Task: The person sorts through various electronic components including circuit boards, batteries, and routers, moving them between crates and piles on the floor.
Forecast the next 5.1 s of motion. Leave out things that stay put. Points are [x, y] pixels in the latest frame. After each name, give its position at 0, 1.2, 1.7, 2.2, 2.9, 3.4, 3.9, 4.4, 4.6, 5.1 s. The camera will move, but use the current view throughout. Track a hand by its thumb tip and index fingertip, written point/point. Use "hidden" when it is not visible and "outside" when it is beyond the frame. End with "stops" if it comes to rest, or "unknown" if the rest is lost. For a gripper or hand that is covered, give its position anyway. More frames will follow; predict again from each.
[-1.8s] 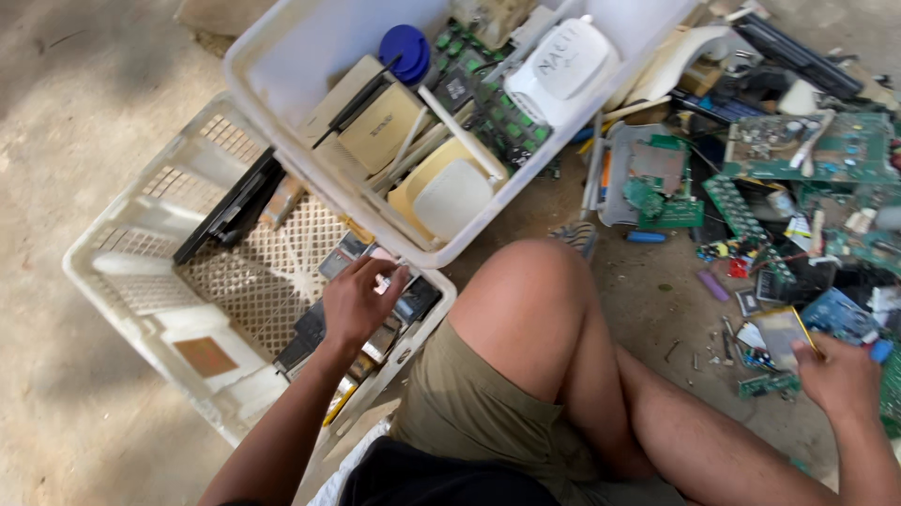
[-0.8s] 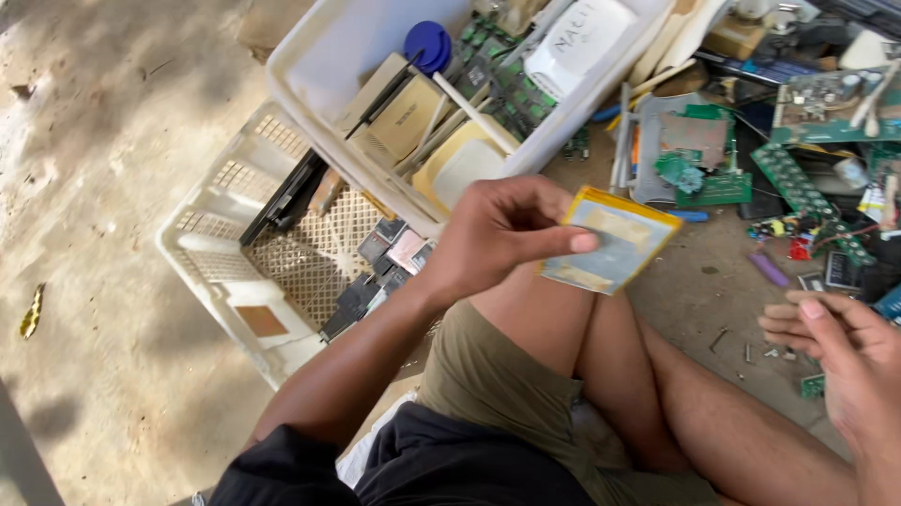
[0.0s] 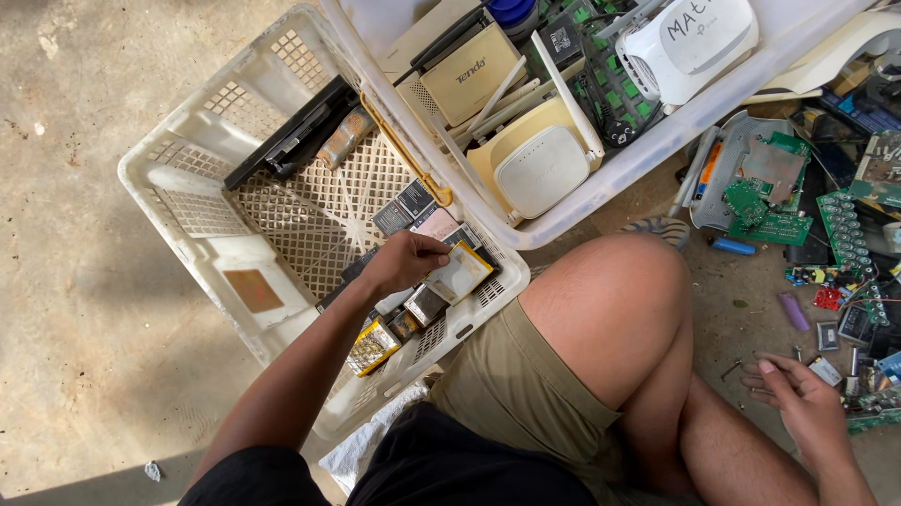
small black phone battery: [415, 198] [415, 198] [415, 198] [417, 201] [478, 272] [477, 268] [477, 268] [477, 268] hidden hidden
grey phone battery: [393, 218] [393, 218] [393, 218] [393, 218] [393, 218] [393, 218] [387, 217] [440, 261] [469, 268] [471, 269]
left hand: [447, 260]/[451, 255] [454, 292]/[468, 273] [438, 249]/[448, 236] [418, 194]/[405, 195] [467, 265]/[467, 259] [431, 222]/[429, 216] [400, 229]/[383, 206] [441, 262]/[438, 252] [471, 265]/[472, 255] [385, 239]/[379, 238]
right hand: [766, 365]/[757, 357] [748, 367]/[743, 356] [747, 369]/[742, 357] [750, 365]/[748, 356] [748, 374]/[744, 363] [747, 369]/[746, 357] [587, 283]/[587, 275] [519, 213]/[518, 213] [522, 216]/[523, 216] [523, 219]/[523, 217]

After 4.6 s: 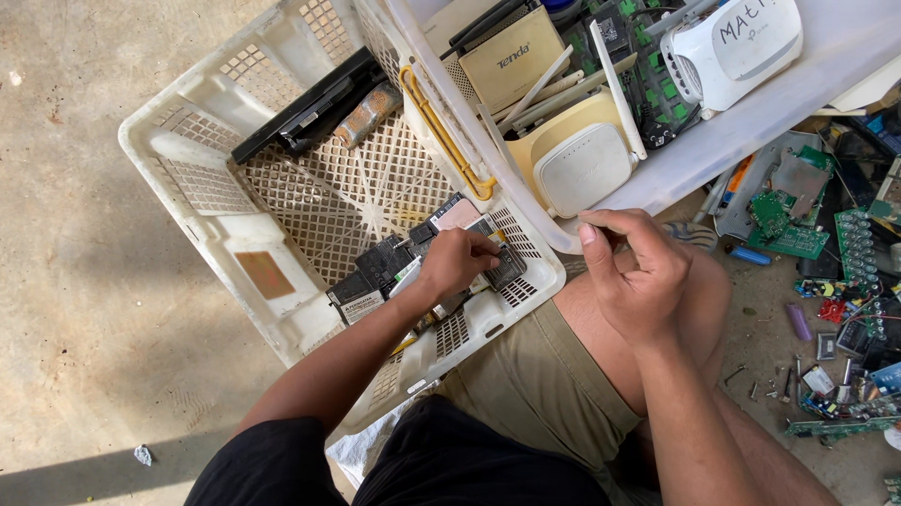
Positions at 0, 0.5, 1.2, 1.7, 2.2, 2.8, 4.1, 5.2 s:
large flat black battery: [377, 264] [376, 261] [375, 255] [477, 250] [506, 266] [503, 263] [503, 256] [508, 257]
left hand: [496, 260]/[497, 250] [403, 226]/[397, 225] [368, 261]/[357, 248] [456, 250]/[453, 235] [489, 252]/[483, 246] [479, 251]/[473, 246] [475, 245]/[455, 245] [491, 290]/[515, 262]

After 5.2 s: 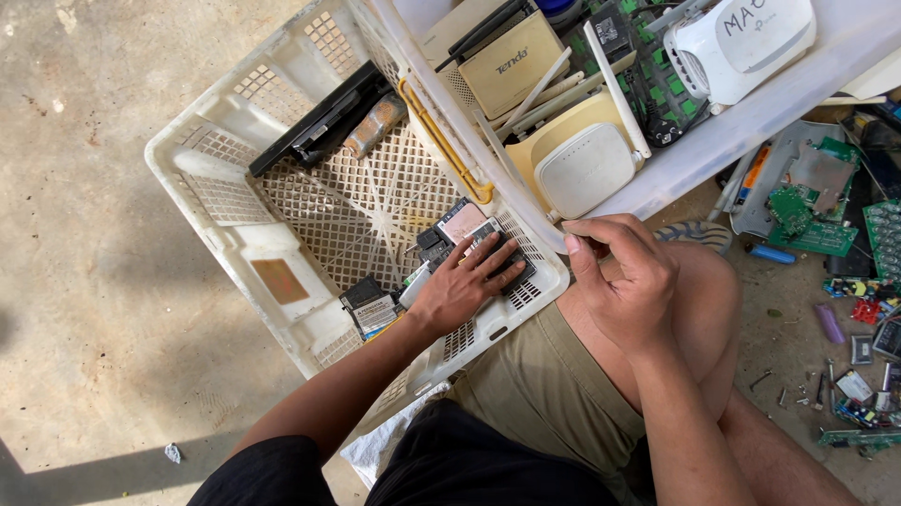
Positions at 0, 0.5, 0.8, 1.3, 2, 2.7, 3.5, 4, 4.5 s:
white and blue phone battery: [374, 315] [374, 315] [374, 315] [372, 318] [467, 268] [503, 238] [494, 268] [450, 286] [441, 310]
black phone battery with white edge: [363, 292] hidden hidden hidden [465, 296] [457, 294] [470, 288] stops
left hand: [499, 294]/[522, 266] [376, 302]/[361, 267] [381, 313]/[376, 283] [380, 318]/[380, 300] [458, 267]/[465, 248] [449, 272]/[454, 252] [460, 237]/[478, 233] [440, 280]/[442, 275] [434, 300]/[440, 292]
right hand: [572, 231]/[572, 228] [570, 230]/[569, 230] [571, 232]/[569, 230] [574, 233]/[571, 229] [494, 269]/[480, 231] [523, 229]/[522, 202] [512, 250]/[515, 227] [525, 240]/[536, 218] [521, 242]/[523, 230]

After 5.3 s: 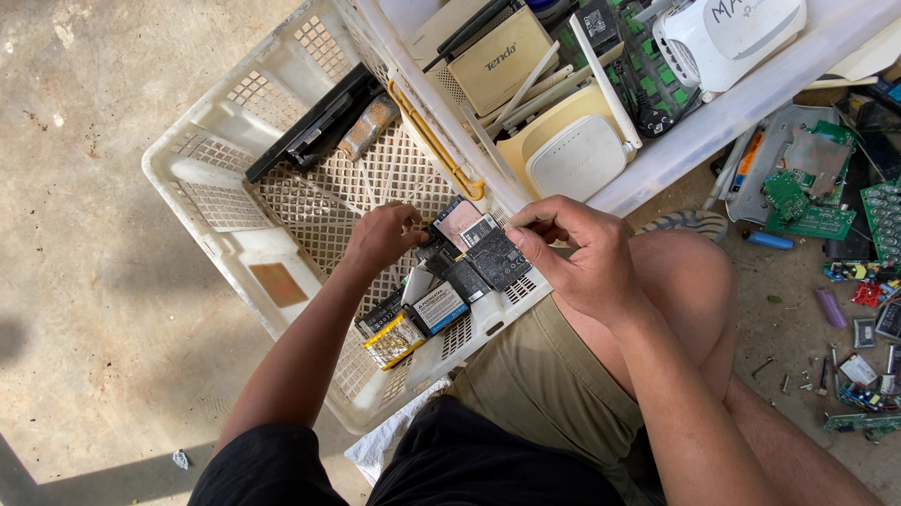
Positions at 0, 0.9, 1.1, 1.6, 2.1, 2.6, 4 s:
blue cylindrical battery: [769, 240] [769, 240] [769, 240] [769, 240] hidden hidden [473, 228]
purple cylindrical battery: [829, 306] [829, 306] [829, 306] [829, 306] [829, 306] [819, 307] [806, 304]
left hand: [422, 237]/[420, 224] [460, 291]/[455, 301] [477, 298]/[470, 300] [723, 358]/[731, 329] [771, 235]/[767, 241] [747, 235]/[745, 239] [464, 236]/[478, 219]
right hand: [516, 230]/[516, 222] [727, 346]/[719, 318] outside outside outside [836, 331]/[852, 329] [802, 324]/[793, 310]

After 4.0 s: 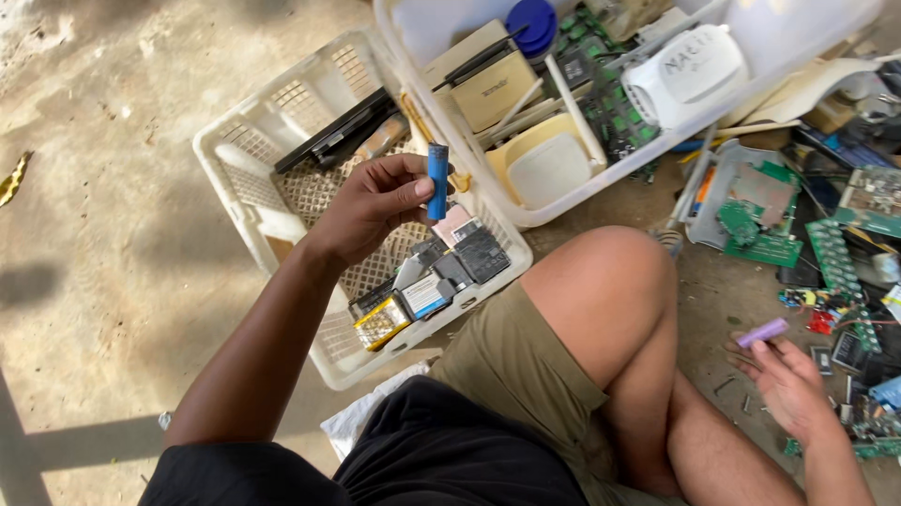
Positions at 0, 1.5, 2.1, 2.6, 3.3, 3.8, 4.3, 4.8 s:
blue cylindrical battery: [438, 183] [442, 206] stops
purple cylindrical battery: [762, 333] [760, 340] [734, 352] [526, 174] [433, 191] stops
left hand: [430, 189]/[445, 181] [409, 148]/[413, 164] [739, 366]/[726, 357] [525, 199]/[537, 168] [431, 197]/[432, 191] [440, 198]/[441, 188] [442, 204]/[440, 189] [409, 199]/[410, 194]
right hand: [756, 348]/[748, 335] [767, 362]/[760, 342] [723, 360]/[724, 349] [753, 338]/[758, 334] [709, 339]/[719, 325] [700, 338]/[709, 322] [694, 342]/[698, 325] [691, 345]/[693, 328]

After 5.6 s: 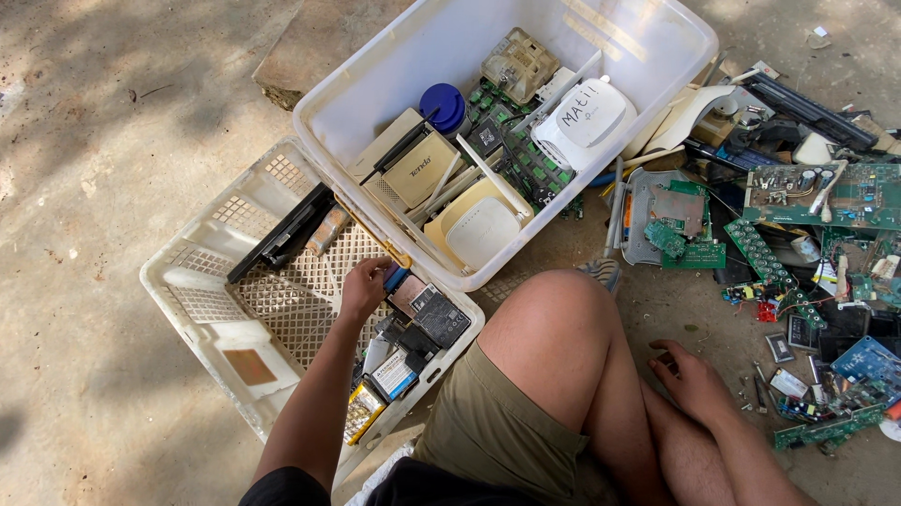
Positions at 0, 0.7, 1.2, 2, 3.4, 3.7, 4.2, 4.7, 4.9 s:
long narrow green circuit board: [831, 427] [831, 427] [831, 427] [848, 448] outside outside outside stops
left hand: [383, 270]/[390, 259] [592, 234]/[573, 190] [811, 422]/[788, 410] [806, 442]/[803, 436] [842, 463]/[838, 458] [846, 466]/[840, 461] [800, 438]/[795, 436] [808, 437]/[820, 409] [797, 434]/[812, 408]
right hand: [654, 364]/[653, 349] [662, 367]/[660, 350] outside outside outside outside outside [874, 467]/[866, 475] [858, 452]/[868, 469]

